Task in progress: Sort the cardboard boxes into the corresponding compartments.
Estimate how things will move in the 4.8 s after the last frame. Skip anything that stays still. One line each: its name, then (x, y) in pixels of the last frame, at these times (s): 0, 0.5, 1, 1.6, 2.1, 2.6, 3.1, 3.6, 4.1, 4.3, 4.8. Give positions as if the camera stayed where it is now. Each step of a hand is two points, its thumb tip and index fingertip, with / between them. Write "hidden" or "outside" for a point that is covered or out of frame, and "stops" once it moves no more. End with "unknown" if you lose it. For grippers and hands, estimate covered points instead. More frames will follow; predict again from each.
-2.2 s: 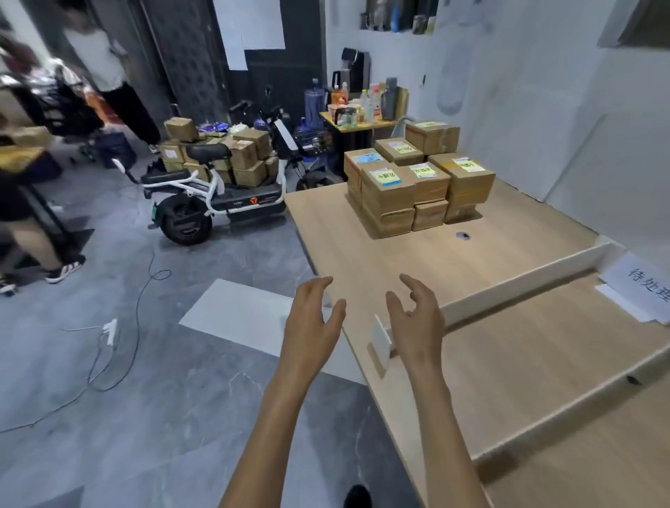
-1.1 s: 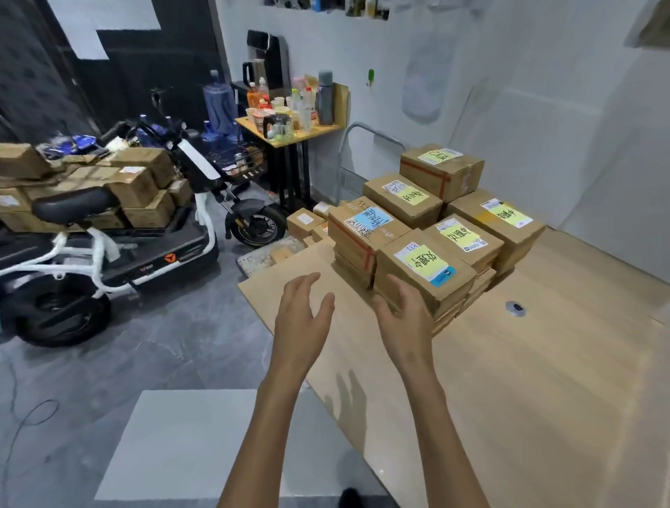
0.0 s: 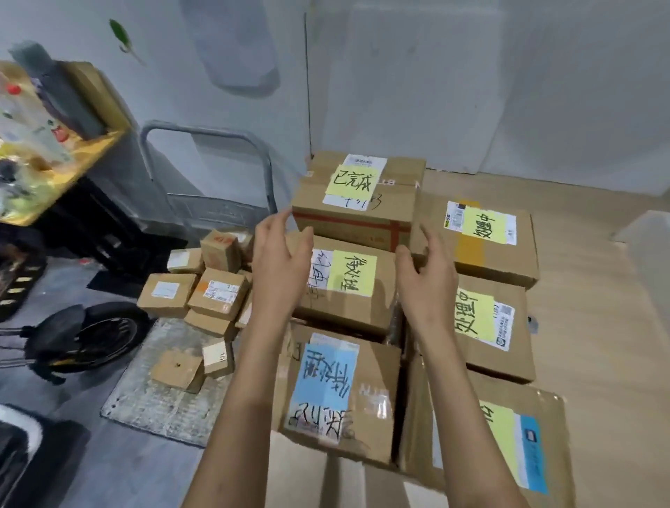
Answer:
cardboard box with red tape and yellow 已完成 note: (359, 196) (363, 192) (506, 241) outside hidden outside outside outside outside outside hidden
left hand: (307, 226)/(292, 205) (320, 185)/(310, 165) (458, 235)/(445, 193) outside unknown
right hand: (403, 244)/(423, 218) (396, 202)/(422, 179) (581, 287)/(631, 253) unknown

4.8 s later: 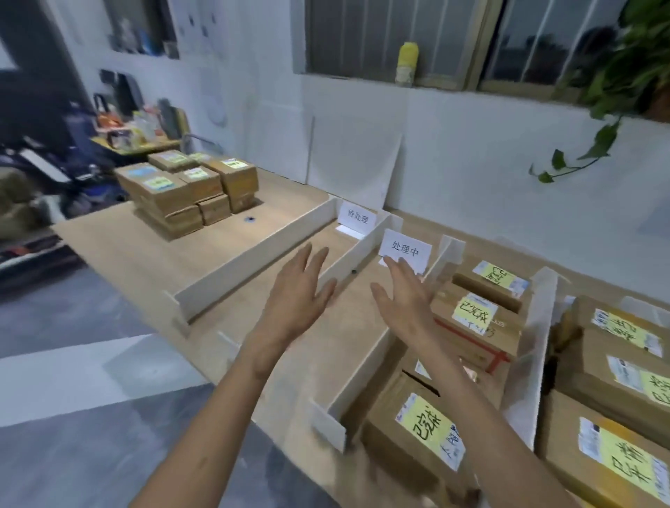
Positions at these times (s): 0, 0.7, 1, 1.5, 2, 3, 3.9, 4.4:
left hand: (332, 280)/(322, 249) outside outside (17, 153)/(17, 138) (26, 137)/(37, 126) (136, 165)/(143, 157) (146, 180)/(157, 175) (145, 177)/(154, 169)
right hand: (376, 280)/(386, 255) (45, 227)/(49, 185) (20, 193)/(17, 157) (52, 152)/(58, 129) (60, 145)/(69, 125) (151, 174)/(165, 164) (159, 185)/(176, 180) (155, 183)/(173, 178)

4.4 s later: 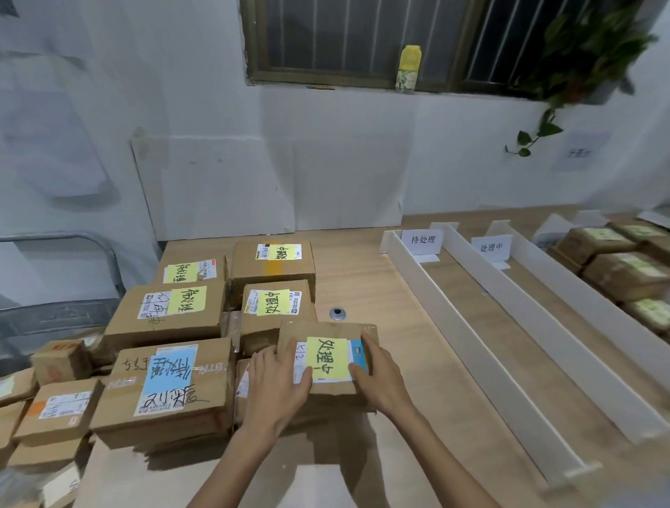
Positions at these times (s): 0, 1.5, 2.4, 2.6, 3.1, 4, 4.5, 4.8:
cardboard box with yellow 处理中 note on blue-edged label: (329, 363) (653, 302) (554, 270) (537, 272) (521, 270) stops
left hand: (309, 367)/(295, 341) (651, 298)/(647, 280) (566, 267)/(552, 255) (546, 270)/(531, 259) (527, 267)/(514, 255) (540, 284)/(513, 264) (489, 389)/(443, 365) (403, 400)/(358, 376)
right hand: (353, 361)/(365, 330) outside (579, 266)/(572, 255) (559, 268)/(552, 255) (542, 263)/(536, 252) (546, 276)/(529, 254) (505, 360)/(479, 320) (410, 362)/(390, 321)

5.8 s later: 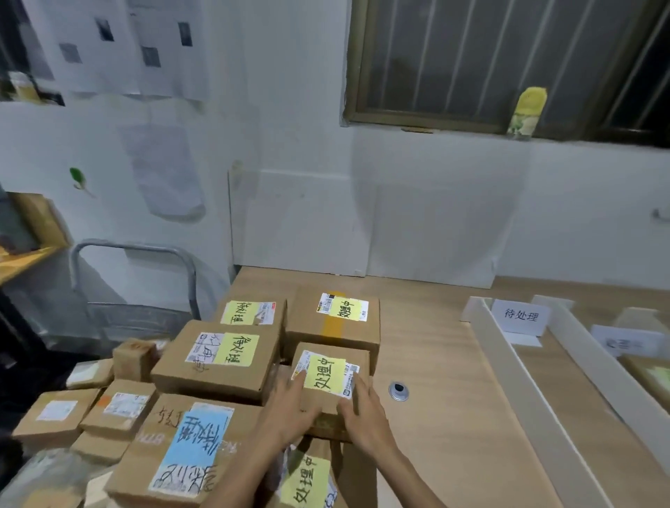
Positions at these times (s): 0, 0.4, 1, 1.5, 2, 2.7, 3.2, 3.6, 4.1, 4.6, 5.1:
small cardboard box with yellow 处理中 note: (329, 383) (328, 381) (405, 398) (644, 484) outside outside outside outside stops
left hand: (321, 401)/(306, 366) (321, 400)/(306, 365) (407, 429)/(386, 389) outside/(646, 480) outside outside outside outside outside outside/(583, 504) outside/(356, 494)
right hand: (342, 395)/(349, 369) (343, 396)/(353, 372) (439, 430)/(446, 395) outside outside outside outside outside outside outside/(614, 465) (437, 479)/(424, 431)

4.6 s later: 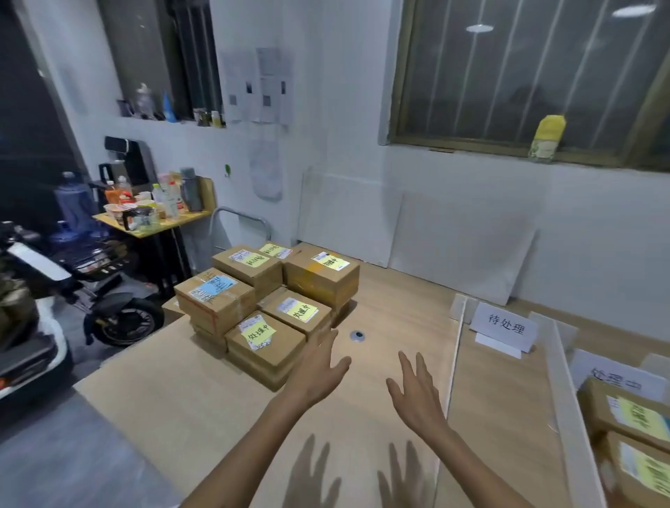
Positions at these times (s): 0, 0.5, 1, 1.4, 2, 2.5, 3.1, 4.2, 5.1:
cardboard box with orange tape and yellow 处理中 note: (322, 273) (322, 273) (322, 273) (324, 275) (329, 281) (355, 279) (487, 372) outside outside
left hand: (348, 355)/(339, 329) (254, 320)/(250, 303) (276, 279)/(273, 267) (290, 254)/(291, 244) (300, 262)/(301, 258) (323, 266)/(324, 256) (431, 359)/(434, 342) outside outside
right hand: (392, 377)/(403, 351) (299, 326)/(311, 309) (314, 289)/(326, 282) (322, 271)/(336, 267) (334, 280)/(341, 276) (364, 290)/(371, 283) (530, 423)/(553, 410) outside outside

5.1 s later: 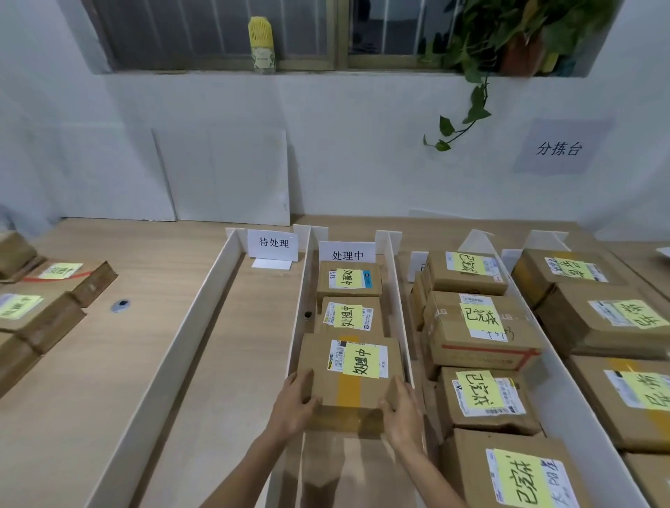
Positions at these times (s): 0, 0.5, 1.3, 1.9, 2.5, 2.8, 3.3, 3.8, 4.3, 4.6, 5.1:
cardboard box with blue 待处理 note: outside outside outside outside outside outside outside outside (57, 455) (159, 429) (224, 363)
left hand: (322, 393)/(314, 367) (295, 381)/(291, 358) outside outside outside outside outside outside outside (38, 428)/(63, 390) (139, 361)/(149, 335)
right hand: (382, 401)/(396, 377) (370, 390)/(374, 372) outside outside outside outside outside outside outside (82, 504)/(127, 472) (210, 387)/(233, 365)

